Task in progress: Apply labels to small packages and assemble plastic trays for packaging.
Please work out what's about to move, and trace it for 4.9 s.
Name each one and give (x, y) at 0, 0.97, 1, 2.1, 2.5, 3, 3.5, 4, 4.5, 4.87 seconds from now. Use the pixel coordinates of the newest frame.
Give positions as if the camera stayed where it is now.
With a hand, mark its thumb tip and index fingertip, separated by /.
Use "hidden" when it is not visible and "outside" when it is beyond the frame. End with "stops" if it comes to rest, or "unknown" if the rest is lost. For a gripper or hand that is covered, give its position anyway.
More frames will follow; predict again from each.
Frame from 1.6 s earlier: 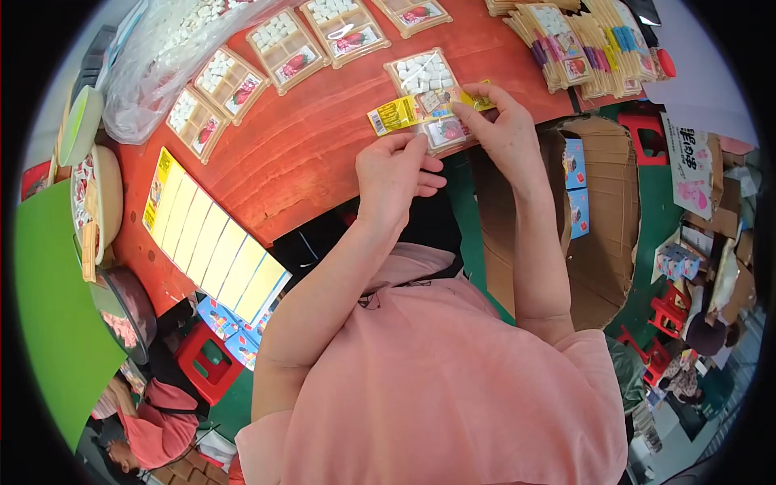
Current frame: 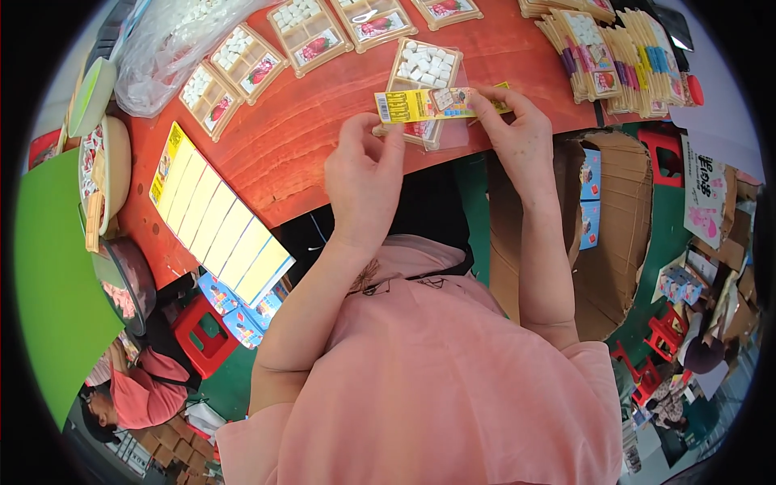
plastic tray of white candies: (418, 92) (423, 92) (424, 92) (418, 101) (414, 122) (409, 123) (413, 123) (429, 162) (382, 173) (417, 225)
yellow label strip: (439, 103) (428, 82) (428, 82) (418, 93) (423, 120) (424, 127) (427, 130) (433, 168) (390, 203) (401, 263)
left hand: (401, 126)/(379, 119) (390, 108)/(363, 72) (391, 109)/(363, 72) (396, 129)/(356, 82) (404, 161)/(366, 100) (413, 183)/(392, 107) (409, 178)/(392, 112) (383, 199)/(349, 169) (359, 197)/(372, 183) (376, 244)/(387, 217)
right hand: (477, 100)/(485, 93) (451, 112)/(462, 101) (451, 113)/(462, 102) (442, 129)/(451, 109) (440, 150)/(449, 127) (446, 159)/(451, 139) (437, 152)/(452, 128) (456, 192)/(471, 161) (451, 207)/(470, 162) (433, 223)/(424, 217)

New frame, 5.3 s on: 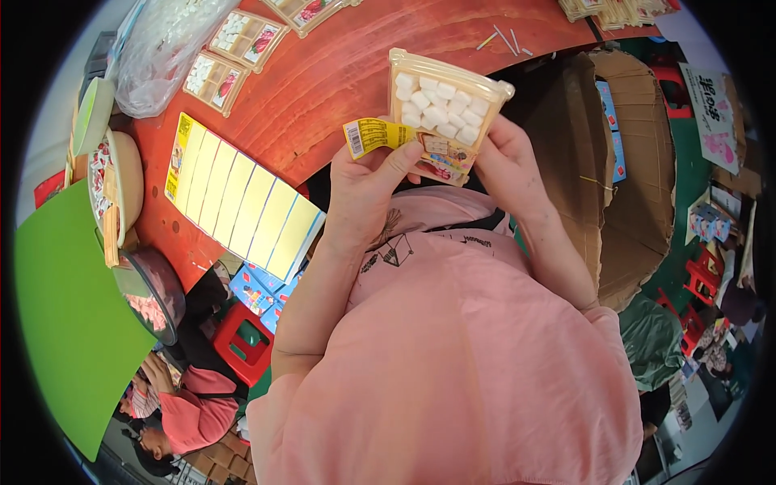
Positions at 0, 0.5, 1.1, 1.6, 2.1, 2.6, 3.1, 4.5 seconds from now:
plastic tray of white candies: (444, 119) (438, 100) (434, 138) (435, 126) outside outside stops
yellow label strip: (430, 148) (400, 123) hidden hidden outside outside hidden hidden
pale yellow label backing sheet: (240, 200) (240, 200) (240, 200) (240, 200) (240, 200) (240, 200) (240, 200) (241, 220)
left hand: (411, 148)/(410, 126) (395, 133)/(339, 122) (410, 164)/(406, 144) (448, 152)/(453, 131) (444, 44)/(443, 38) (216, 221)/(201, 219) (258, 245)/(242, 245) (185, 226)/(182, 217)
right hand: (454, 131)/(440, 110) (435, 138)/(428, 106) (430, 160)/(424, 139) (447, 152)/(426, 95) (528, 7)/outside outside (302, 229)/(265, 219) (187, 221)/(173, 223)

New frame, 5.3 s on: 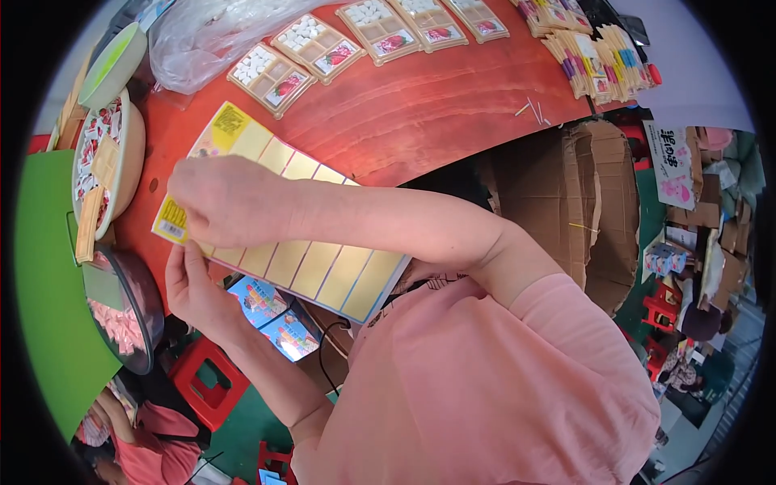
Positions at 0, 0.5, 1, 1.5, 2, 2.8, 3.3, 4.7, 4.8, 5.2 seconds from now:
plastic tray of white candies: (478, 16) (478, 16) (478, 16) (478, 16) (478, 16) (478, 16) (460, 5) (500, 91) stops
yellow label strip: (200, 170) (251, 134) (238, 143) (232, 147) (236, 137) (372, 59) (361, 93) (485, 159) (492, 159) (492, 106)
pale yellow label backing sheet: (281, 224) (295, 221) (296, 229) (296, 230) (301, 222) (223, 245) stops
left hand: (186, 243)/(182, 233) (216, 220)/(213, 211) (219, 221)/(219, 219) (214, 224)/(211, 221) (226, 220)/(221, 218) (302, 145)/(304, 117) (344, 95)/(354, 93) (465, 158)/(464, 155) (465, 159)/(464, 156) (477, 111)/(451, 100)
right hand: (196, 213)/(194, 202) (231, 197)/(219, 187) (228, 213)/(211, 209) (226, 212)/(213, 209) (224, 192)/(223, 191) (404, 115)/(415, 98) (457, 8)/outside (538, 152)/(534, 122) (531, 150)/(532, 133) (530, 92)/(527, 81)

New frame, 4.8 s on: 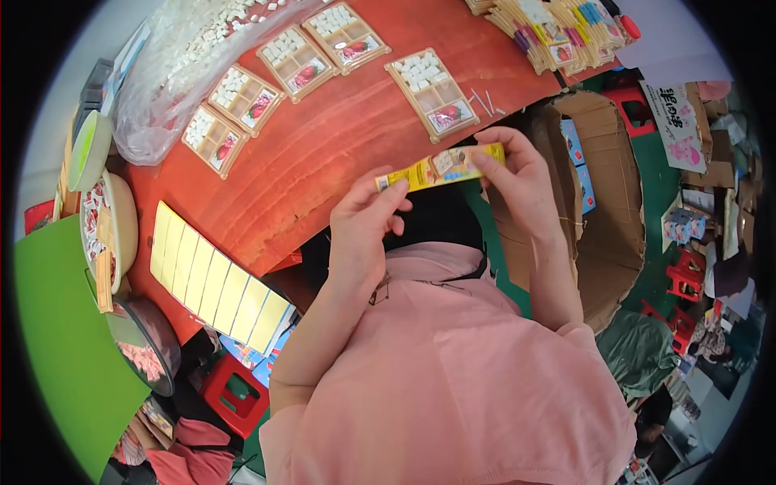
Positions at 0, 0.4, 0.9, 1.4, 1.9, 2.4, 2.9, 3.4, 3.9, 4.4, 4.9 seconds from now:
plastic tray of white candies: (432, 95) (432, 95) (432, 95) (427, 141) (414, 160) (428, 177) (423, 175) (426, 176) (422, 184) (418, 173) (426, 113)
yellow label strip: (441, 169) (443, 106) (431, 101) (430, 151) (419, 167) (431, 197) (419, 197) (378, 199) (406, 195) (432, 191) (435, 138)
left hand: (398, 181)/(399, 177) (411, 122)/(385, 115) (402, 116)/(382, 107) (400, 185)/(383, 180) (414, 182)/(412, 175) (419, 207)/(421, 189) (419, 201)/(415, 183) (396, 195)/(372, 209) (403, 201)/(385, 183) (423, 202)/(414, 177) (428, 132)/(421, 105)
right hand: (474, 155)/(477, 133) (472, 85)/(469, 72) (462, 84)/(454, 81) (459, 135)/(446, 127) (447, 151)/(433, 145) (447, 169)/(441, 153) (454, 185)/(432, 170) (427, 198)/(429, 173) (424, 203)/(428, 179) (436, 189)/(420, 163) (425, 160)/(436, 99)

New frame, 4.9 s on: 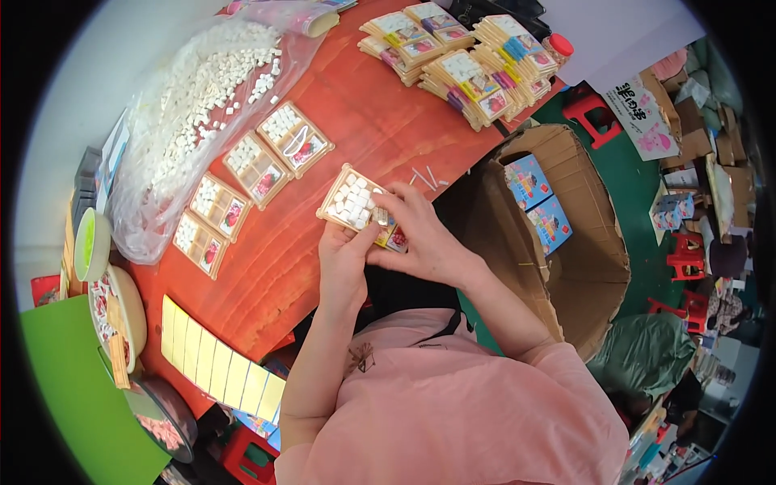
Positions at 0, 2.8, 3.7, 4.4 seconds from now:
multicoloured label sheet: hidden (202, 335) (182, 322) (220, 337)
blue label strip: hidden (188, 296) (185, 283) (242, 348)
left hand: (376, 222)/(368, 196) (212, 409)/(182, 416) (206, 425)/(195, 402) (261, 368)/(253, 360)
right hand: (379, 246)/(377, 190) (200, 317)/(197, 306) (177, 294)/(183, 288) (231, 366)/(216, 358)

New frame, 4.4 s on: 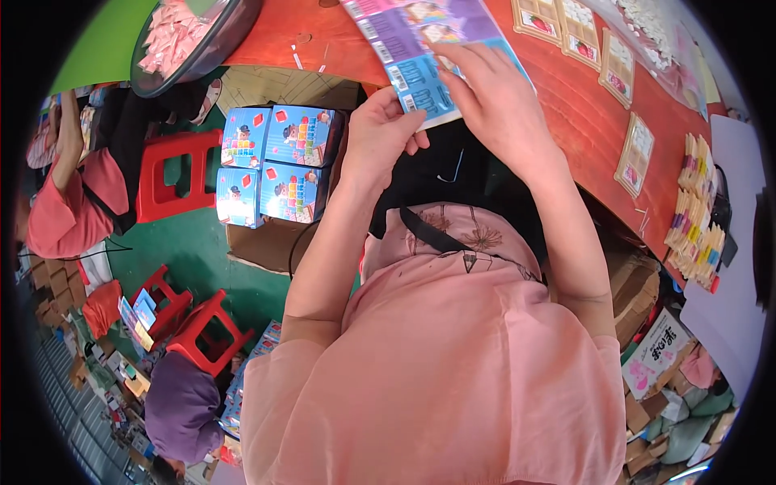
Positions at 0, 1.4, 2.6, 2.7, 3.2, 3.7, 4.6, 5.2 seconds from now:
multicoloured label sheet: (430, 42) (449, 40) (450, 13) stops
blue label strip: (467, 82) (472, 92) (607, 144) (614, 149) (620, 196) (632, 160) (590, 187) (572, 201)
plastic tray of white candies: (634, 155) (634, 155) (634, 155) (634, 155) (634, 155) (634, 155) (597, 183) (577, 189)
left hand: (421, 112)/(421, 96) (405, 110)/(408, 113) (574, 113)/(584, 104) (583, 121)/(590, 113) (602, 169)/(596, 143) (620, 137)/(613, 114) (557, 170)/(561, 154) (564, 200)/(563, 194)
right hand: (445, 72)/(444, 46) (419, 100)/(423, 96) (607, 196)/(634, 180) (635, 201)/(665, 188) (647, 221)/(658, 210) (655, 190)/(653, 180) (610, 212)/(607, 188) (597, 216)/(608, 206)

